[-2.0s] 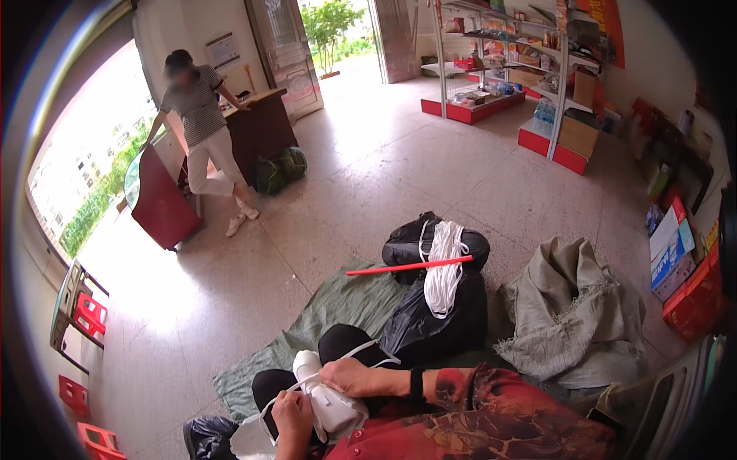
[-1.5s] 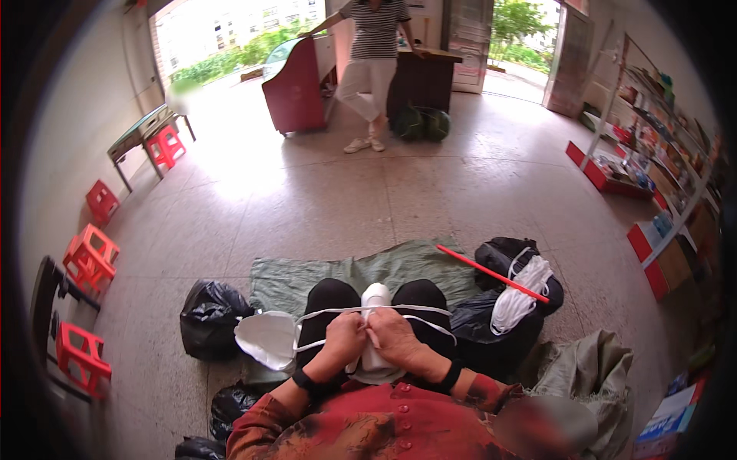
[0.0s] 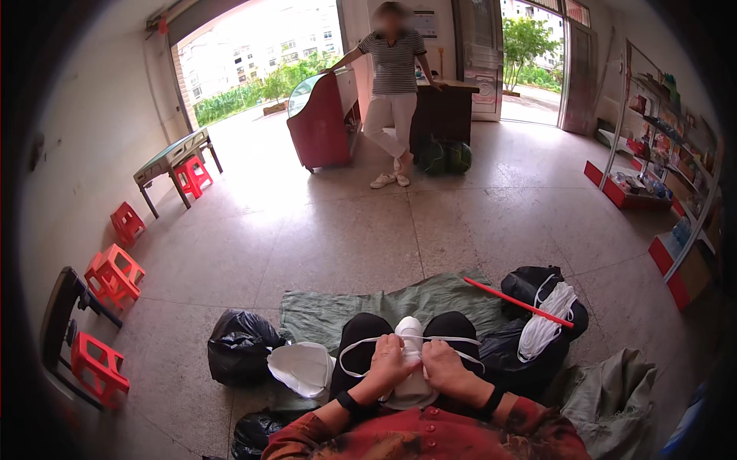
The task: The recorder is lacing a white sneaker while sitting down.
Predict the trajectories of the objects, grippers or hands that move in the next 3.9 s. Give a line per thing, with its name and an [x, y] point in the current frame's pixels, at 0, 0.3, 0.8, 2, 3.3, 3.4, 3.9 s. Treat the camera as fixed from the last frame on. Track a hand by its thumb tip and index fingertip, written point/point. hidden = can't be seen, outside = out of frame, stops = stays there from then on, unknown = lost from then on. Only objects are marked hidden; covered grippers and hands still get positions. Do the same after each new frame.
left hand: [418, 361]/[401, 346] [420, 361]/[414, 353] [417, 361]/[416, 356] [410, 348]/[415, 350] [412, 353]/[413, 354] [415, 357]/[416, 357] [422, 396]/[399, 351]
right hand: [425, 363]/[427, 354] [426, 362]/[427, 359] [428, 362]/[422, 358] [413, 344]/[413, 341] [413, 344]/[412, 343] [415, 343]/[413, 344] [400, 347]/[398, 348]

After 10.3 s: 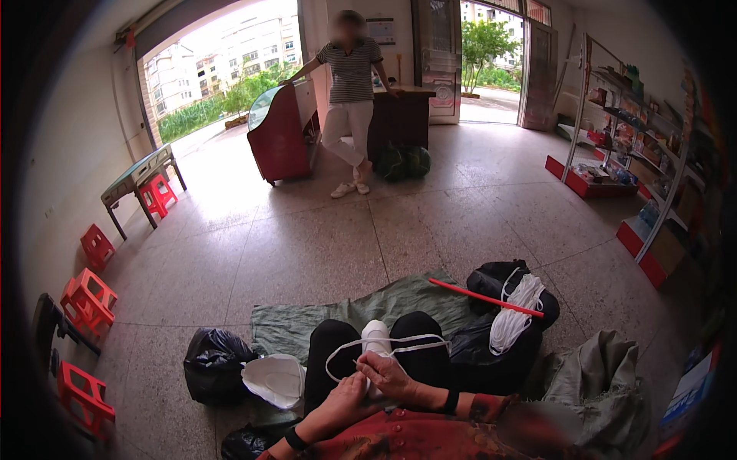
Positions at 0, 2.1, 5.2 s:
white sneaker: [375, 354] [384, 371] [383, 374]
white shoelace: [375, 342] [425, 352] [423, 359]
left hand: [380, 406]/[365, 382] [368, 323]/[370, 316] [396, 345]/[390, 347]
right hand: [359, 366]/[359, 367] [630, 318]/[609, 311] [647, 301]/[630, 296]

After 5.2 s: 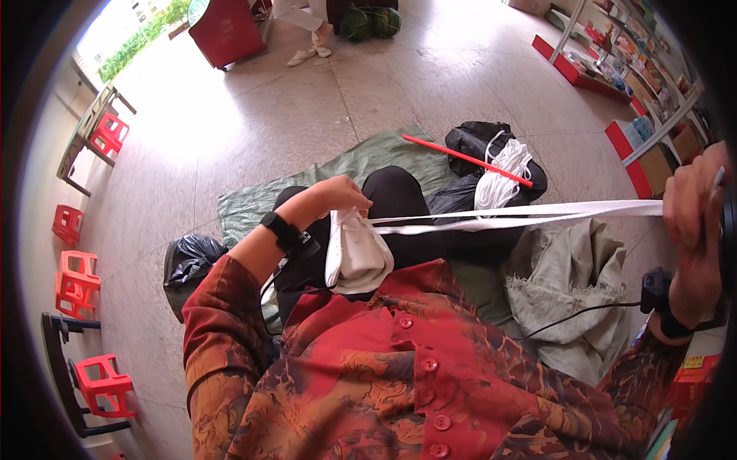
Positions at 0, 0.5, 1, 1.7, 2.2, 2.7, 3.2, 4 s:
white shoelace: [403, 225] [378, 214] [366, 207] [349, 225] [347, 224] [345, 225] [358, 210] [347, 218]
left hand: [369, 209]/[363, 213] [340, 196]/[331, 196] [217, 170]/[217, 189] [312, 244]/[316, 246] [325, 235]/[326, 233] [324, 237]/[325, 236] [329, 233]/[329, 232] [331, 235]/[328, 231]

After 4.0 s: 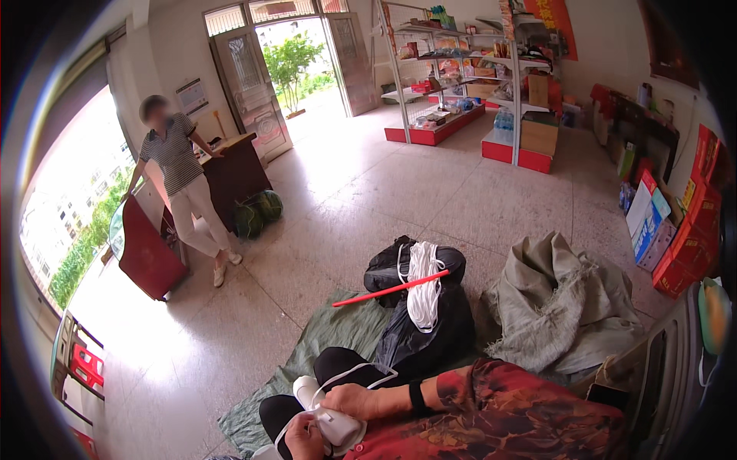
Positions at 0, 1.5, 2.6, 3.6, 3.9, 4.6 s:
left hand: [313, 421]/[309, 419] [301, 410]/[303, 409] [313, 413]/[312, 415] [321, 409]/[316, 406] [318, 410]/[310, 402] [292, 394]/[293, 387]
right hand: [333, 412]/[330, 409] [394, 323]/[417, 337] [405, 315]/[433, 320] [337, 433]/[327, 424] [336, 439]/[336, 433] outside

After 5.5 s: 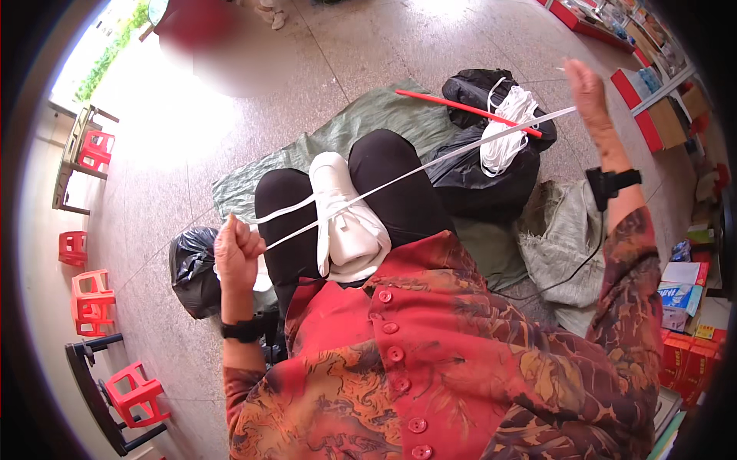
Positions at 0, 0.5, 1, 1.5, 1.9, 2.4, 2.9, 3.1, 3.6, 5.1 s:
white shoelace: [339, 209] [343, 204] [340, 205] [339, 207] [341, 207] [345, 208] [338, 199] [343, 200] [350, 200] [352, 200]
left hand: [230, 212]/[235, 235] [166, 238]/[174, 243] [314, 224]/[315, 222] [316, 226]/[319, 224] [323, 227]/[323, 226] [327, 237]/[327, 224] [324, 228]/[324, 226] [327, 231]/[325, 229] [346, 221]/[343, 219] [343, 227]/[344, 219]
right hand: [562, 63]/[558, 65] [370, 210]/[373, 211] [364, 210]/[366, 212] [365, 209]/[372, 209] [365, 208]/[373, 209] [377, 218]/[377, 212] [350, 217]/[349, 212] [340, 233]/[337, 230] [399, 167]/[397, 171] [378, 190]/[378, 192]

